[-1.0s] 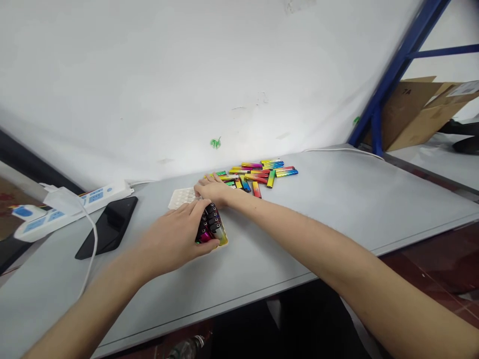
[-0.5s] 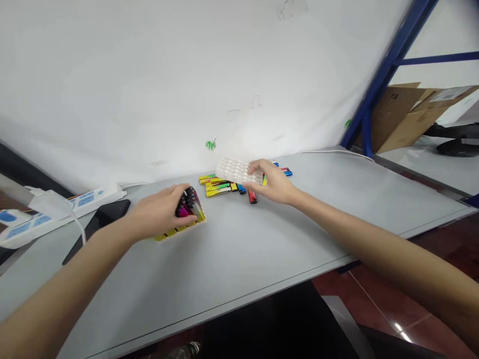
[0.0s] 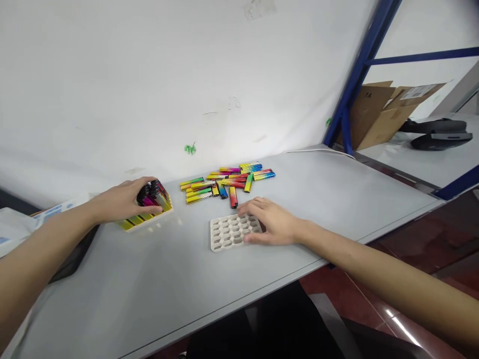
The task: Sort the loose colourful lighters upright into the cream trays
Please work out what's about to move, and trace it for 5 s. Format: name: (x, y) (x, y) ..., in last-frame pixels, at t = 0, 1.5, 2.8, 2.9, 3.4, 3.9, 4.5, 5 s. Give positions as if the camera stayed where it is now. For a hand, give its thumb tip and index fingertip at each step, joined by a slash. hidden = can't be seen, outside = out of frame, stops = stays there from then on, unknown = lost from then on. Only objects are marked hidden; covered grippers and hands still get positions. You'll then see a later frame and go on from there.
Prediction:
red and gold lighter: (233, 196) (260, 175) (266, 181) (256, 188) (210, 217) stops
green and gold lighter: (249, 182) (249, 182) (249, 182) (249, 182) (249, 182) (253, 176) (258, 171) (258, 174)
left hand: (162, 205)/(155, 180) (230, 218)/(226, 214) (215, 218)/(219, 216) (213, 222)/(216, 216) (221, 249)/(219, 227) (225, 237)/(222, 220) (224, 226)/(217, 222) (213, 205)/(215, 209)
right hand: (244, 239)/(240, 218) (259, 183)/(256, 180) (264, 166)/(263, 185) (248, 177)/(250, 189) (206, 220)/(207, 209) (245, 180)/(252, 182) (257, 175)/(259, 170) (254, 170)/(259, 172)

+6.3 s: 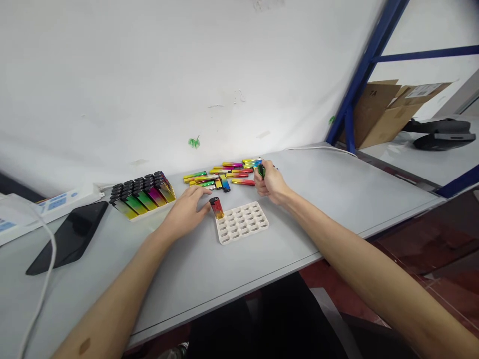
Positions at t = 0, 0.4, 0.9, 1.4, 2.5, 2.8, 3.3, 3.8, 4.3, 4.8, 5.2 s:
green and gold lighter: (262, 173) (245, 184) (228, 200) (228, 206) (223, 206) stops
red and gold lighter: (242, 182) (242, 182) (242, 182) (242, 182) (254, 181) (254, 179) (259, 175) (259, 175) (256, 177) (234, 195) (231, 199)
left hand: (209, 203)/(211, 196) (208, 214)/(215, 201) (227, 220)/(219, 216) (227, 221)/(218, 216) (224, 222)/(211, 218) (224, 222)/(212, 218) (225, 222)/(213, 218) (224, 221)/(210, 219) (224, 221)/(209, 219) (227, 213)/(219, 211) (226, 214)/(217, 215)
right hand: (259, 160)/(263, 176) (243, 172)/(242, 183) (225, 203)/(234, 202) (226, 209)/(229, 208) (244, 171)/(251, 173) (250, 165)/(247, 176) (255, 158)/(253, 178) (255, 163)/(258, 180) (253, 164)/(253, 182) (231, 194)/(233, 196) (228, 203)/(232, 198)

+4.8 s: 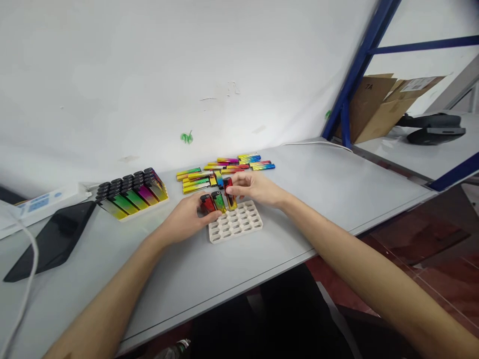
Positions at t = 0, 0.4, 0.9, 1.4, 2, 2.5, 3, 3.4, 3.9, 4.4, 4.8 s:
blue and gold lighter: (264, 168) (264, 168) (263, 169) (262, 170) (258, 170) (264, 169) (256, 168) (255, 170) (253, 172) (239, 191) (239, 192)
left hand: (224, 211)/(216, 209) (222, 212)/(213, 213) (222, 212)/(209, 215) (222, 212)/(208, 215) (223, 213)/(210, 216) (223, 213)/(210, 217) (223, 213)/(210, 217) (222, 213)/(211, 216) (224, 211)/(210, 216) (221, 209)/(217, 207) (221, 210)/(215, 209)
right hand: (226, 191)/(229, 193) (224, 200)/(228, 195) (253, 166)/(252, 172) (263, 169)/(269, 167) (259, 174)/(262, 171) (259, 151)/(255, 164) (254, 156)/(256, 172) (252, 160)/(254, 174) (251, 162)/(250, 176) (234, 187)/(239, 187) (235, 193)/(242, 185)

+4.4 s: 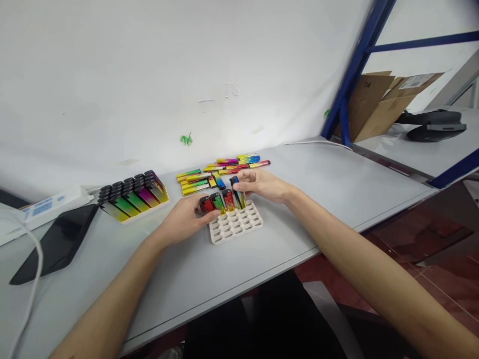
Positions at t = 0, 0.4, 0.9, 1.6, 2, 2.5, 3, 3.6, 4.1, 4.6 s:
red and gold lighter: (260, 165) (260, 165) (260, 165) (258, 164) (260, 166) (267, 157) (264, 164) (263, 165) (259, 167) (241, 183)
left hand: (220, 210)/(216, 208) (221, 210)/(214, 210) (220, 210)/(209, 215) (221, 212)/(211, 215) (220, 214)/(211, 214) (220, 214)/(212, 214) (220, 213)/(212, 215) (219, 214)/(211, 216) (219, 214)/(209, 216) (215, 211)/(201, 217)
right hand: (233, 187)/(237, 187) (234, 194)/(241, 186) (237, 195)/(245, 186) (266, 167)/(264, 160) (266, 170)/(269, 167) (261, 144)/(264, 155) (256, 148)/(261, 161) (260, 153)/(264, 169) (257, 156)/(257, 172) (237, 184)/(242, 184)

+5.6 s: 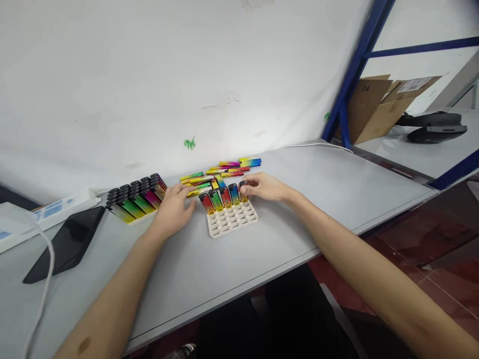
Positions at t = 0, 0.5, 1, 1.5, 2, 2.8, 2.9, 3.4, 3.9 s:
silver and gold lighter: hidden (214, 184) (223, 181) (258, 165) (256, 168) (254, 169) (256, 171) (230, 188) (213, 207)
blue and gold lighter: (221, 182) (221, 182) hidden hidden hidden hidden hidden (197, 197) (189, 190)
left hand: (194, 199)/(196, 190) (198, 197)/(201, 196) (215, 182)/(217, 183) (215, 197)/(223, 187) (204, 197)/(210, 194) (204, 201)/(209, 193) (203, 201)/(208, 193) (204, 201)/(207, 194) (197, 189)/(196, 179)
right hand: (238, 186)/(246, 193) (243, 181)/(240, 184) (224, 184)/(222, 180) (259, 143)/(255, 155) (252, 158)/(254, 172) (252, 160)/(252, 172) (255, 155)/(248, 169) (223, 184)/(231, 175) (209, 211)/(210, 201)

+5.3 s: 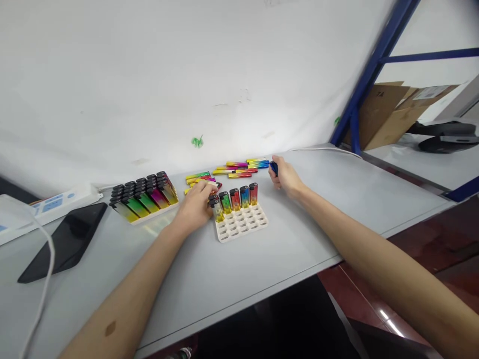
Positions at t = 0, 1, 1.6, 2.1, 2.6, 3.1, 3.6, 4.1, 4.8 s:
blue and gold lighter: (274, 169) (269, 171) (256, 173) (226, 204) stops
red and gold lighter: (216, 186) (209, 195) (209, 194) (208, 194) (207, 185) (222, 183) (228, 181) (270, 170) (271, 171)
left hand: (212, 204)/(220, 194) (204, 207)/(214, 192) (203, 207)/(212, 195) (206, 203)/(214, 195) (213, 189)/(215, 176) (218, 192)/(219, 185) (220, 191)/(219, 186) (204, 200)/(210, 191) (209, 205)/(210, 199)
right hand: (273, 155)/(276, 174) (269, 160)/(272, 177) (262, 164)/(261, 161) (228, 210)/(227, 203) (230, 205)/(228, 201) (244, 165)/(241, 175) (257, 153)/(236, 181) (263, 167)/(264, 162) (268, 160)/(273, 175)

